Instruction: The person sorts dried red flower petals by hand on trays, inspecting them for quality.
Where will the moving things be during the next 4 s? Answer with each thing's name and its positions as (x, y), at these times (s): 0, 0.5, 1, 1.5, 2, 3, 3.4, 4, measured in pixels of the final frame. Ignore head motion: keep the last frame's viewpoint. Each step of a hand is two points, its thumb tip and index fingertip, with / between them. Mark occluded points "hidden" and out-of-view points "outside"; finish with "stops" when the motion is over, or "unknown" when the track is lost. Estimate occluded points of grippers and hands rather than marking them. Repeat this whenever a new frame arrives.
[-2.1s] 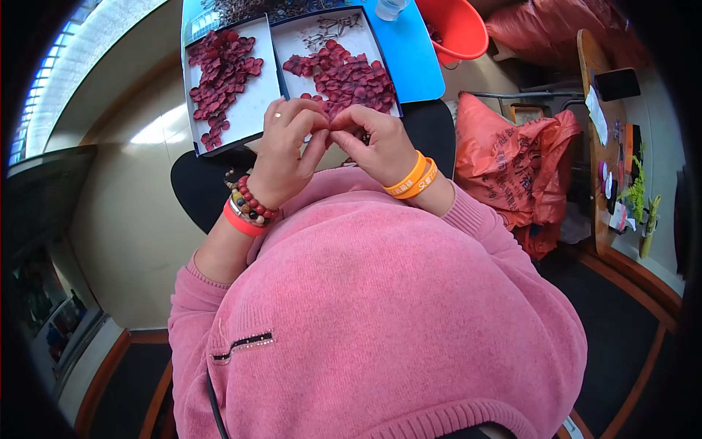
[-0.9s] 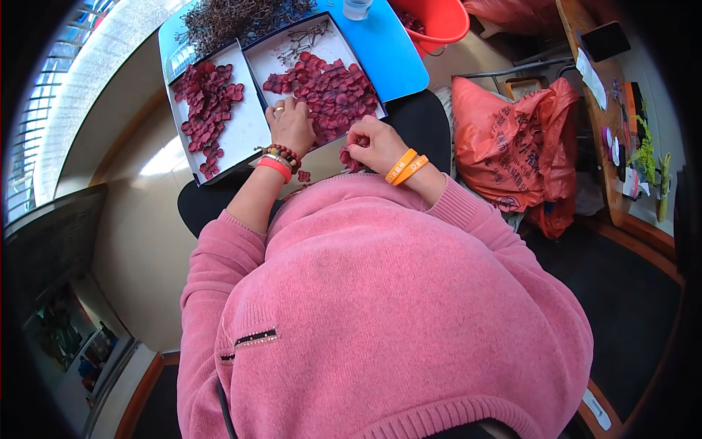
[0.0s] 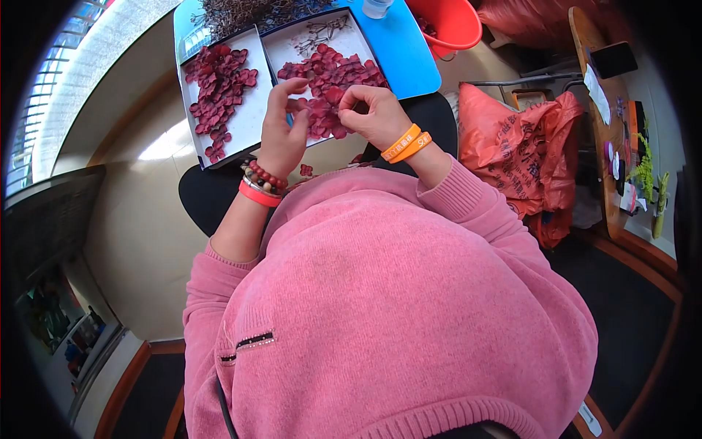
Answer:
sprig of dark red flowers: (344, 123) (337, 137) (342, 129) (343, 126) (352, 128) (343, 129) stops
dark red petal piece: (311, 105) (318, 100) (328, 105) (326, 105) (335, 114) (329, 109) (327, 109) (333, 117)
left hand: (308, 109)/(308, 90) (315, 112)/(316, 107) (323, 115)/(327, 115) (327, 115)/(329, 113) (330, 125)/(331, 116) (325, 127)/(330, 118) (326, 132)/(329, 120) (323, 124)/(322, 120)

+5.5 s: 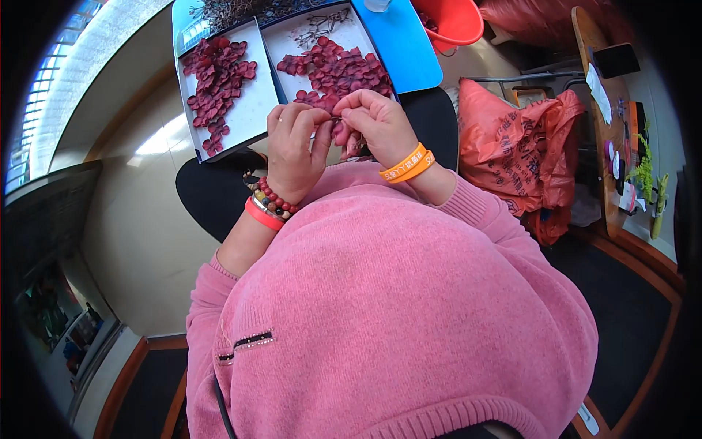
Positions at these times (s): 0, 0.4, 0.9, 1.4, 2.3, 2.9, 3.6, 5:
sprig of dark red flowers: (344, 134) (340, 143) (347, 144) (381, 118) (376, 135) (347, 122) (345, 141) (340, 141)
dark red petal piece: hidden hidden hidden hidden (329, 85) (332, 98) (323, 107) (329, 112)
left hand: (325, 123)/(326, 116) (323, 123)/(322, 118) (327, 122)/(324, 121) (326, 100)/(326, 93) (325, 81)/(324, 79) (324, 115)/(321, 109) (311, 112)/(312, 101) (322, 122)/(325, 117)
right hand: (344, 108)/(335, 111) (333, 128)/(332, 127) (344, 123)/(341, 127) (383, 106)/(387, 107) (376, 122)/(377, 121) (346, 110)/(350, 110) (340, 128)/(340, 124) (339, 124)/(338, 121)

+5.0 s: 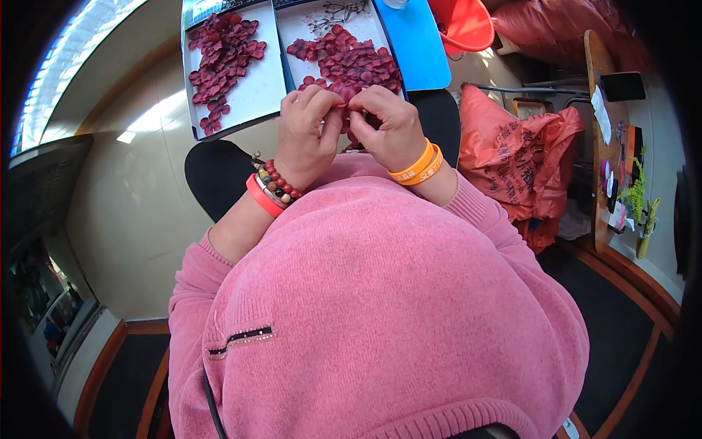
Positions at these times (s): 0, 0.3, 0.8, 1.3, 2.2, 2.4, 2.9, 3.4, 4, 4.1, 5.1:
sprig of dark red flowers: (353, 130) (362, 126) (352, 125) (355, 126) (348, 127) (341, 129) (343, 135) (353, 127) (362, 127) (363, 129) (392, 140)
left hand: (336, 108)/(340, 104) (343, 117)/(350, 107) (339, 111)/(338, 104) (326, 100)/(328, 95) (338, 111)/(340, 108) (334, 107)/(341, 108) (326, 102)/(334, 107) (344, 112)/(345, 106) (354, 117)/(349, 126) (357, 120)/(350, 131) (334, 79)/(336, 74)
right hand: (354, 113)/(354, 108) (359, 111)/(360, 102) (356, 101)/(351, 96) (361, 107)/(358, 102) (357, 119)/(357, 109) (350, 119)/(349, 113) (351, 117)/(354, 111) (357, 99)/(353, 103) (355, 127)/(361, 131) (356, 130)/(364, 134) (383, 116)/(384, 117)

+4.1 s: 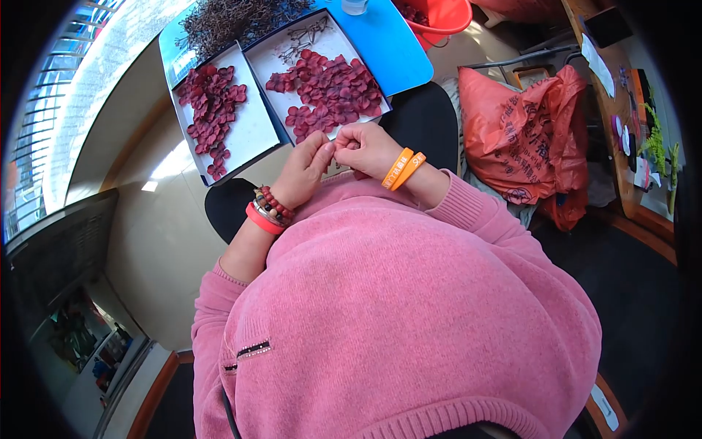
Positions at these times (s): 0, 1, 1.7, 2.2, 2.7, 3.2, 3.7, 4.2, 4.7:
sprig of dark red flowers: (340, 151) (373, 154) (351, 139) (356, 135) (347, 125) (343, 132) (348, 139) (346, 158) (335, 161)
dark red petal piece: hidden (317, 103) (313, 117) (314, 114) (315, 119) (320, 115) (320, 129) (313, 129) hidden
left hand: (331, 145)/(329, 156) (312, 105)/(314, 99) (306, 120)/(309, 103) (304, 119)/(308, 123) (306, 119)/(312, 122) (315, 125)/(317, 122) (316, 143)/(313, 134) (299, 123)/(302, 121) (309, 137)/(308, 133)
right hand: (332, 155)/(341, 156) (358, 133)/(361, 134) (325, 126)/(329, 125) (328, 122)/(333, 122) (325, 124)/(328, 120) (331, 128)/(327, 122) (327, 134)/(327, 125) (328, 125)/(329, 122) (319, 133)/(319, 134)

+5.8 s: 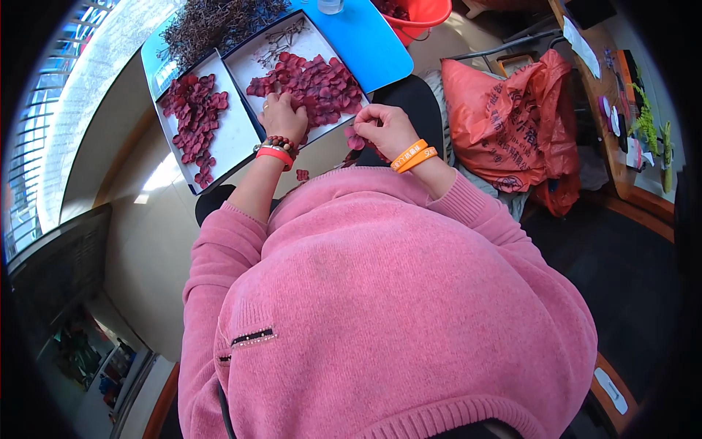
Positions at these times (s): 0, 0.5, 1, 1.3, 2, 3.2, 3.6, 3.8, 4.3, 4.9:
sprig of dark red flowers: (358, 138) (343, 142) (324, 153) (308, 156) (305, 142) (309, 156) (304, 162) (310, 160) (304, 173) (299, 157)
dark red petal piece: hidden (291, 113) (279, 130) (286, 133) (290, 120) (289, 134) (290, 141) (291, 140) (292, 131) (285, 147)
left hand: (301, 106)/(291, 104) (280, 114)/(280, 105) (259, 125)/(262, 121) (276, 124)/(284, 130) (281, 128)/(286, 129) (285, 154)/(285, 146) (282, 165)/(285, 153) (282, 168)/(289, 153) (285, 158)/(281, 148) (290, 159)/(281, 149)
right hand: (356, 127)/(358, 129) (325, 124)/(325, 125) (302, 136)/(304, 137) (297, 146)/(299, 147) (300, 131)/(304, 129) (301, 147)/(291, 138) (301, 154)/(288, 145) (302, 151)/(295, 144) (294, 146)/(290, 142) (301, 153)/(295, 147)

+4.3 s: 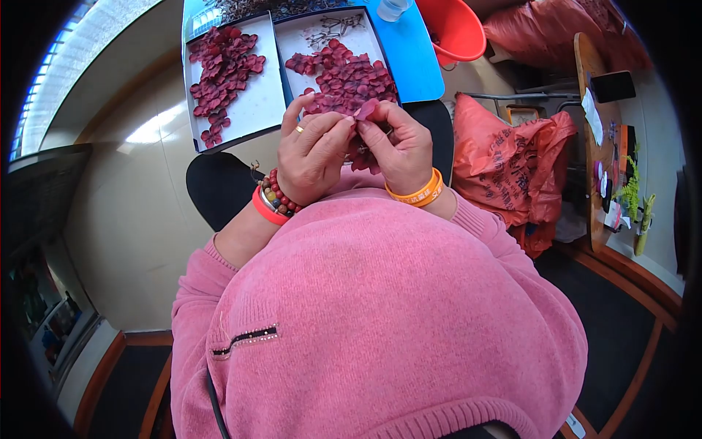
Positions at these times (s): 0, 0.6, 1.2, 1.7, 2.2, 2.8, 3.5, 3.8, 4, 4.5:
sprig of dark red flowers: (363, 154) (361, 138) (363, 146) (357, 157) (358, 153) (359, 150) (363, 154) (357, 148) (362, 161) (368, 164)
dark red petal piece: (365, 111) (351, 123) (355, 125) (361, 128) (354, 117) (350, 123) (350, 119) (347, 119) (348, 120) (360, 118)
left hand: (345, 134)/(352, 122) (351, 136)/(347, 124) (345, 137)/(353, 130) (349, 138)/(347, 130) (345, 139)/(355, 128) (346, 140)/(355, 129) (338, 132)/(337, 125) (339, 130)/(340, 124) (338, 129)/(340, 121) (345, 129)/(348, 124)
right hand: (362, 125)/(359, 120) (362, 134)/(363, 127) (360, 138)/(361, 133) (357, 136)/(355, 129) (358, 132)/(362, 130) (359, 128)/(357, 124) (356, 124)/(348, 122) (355, 130)/(350, 124) stops

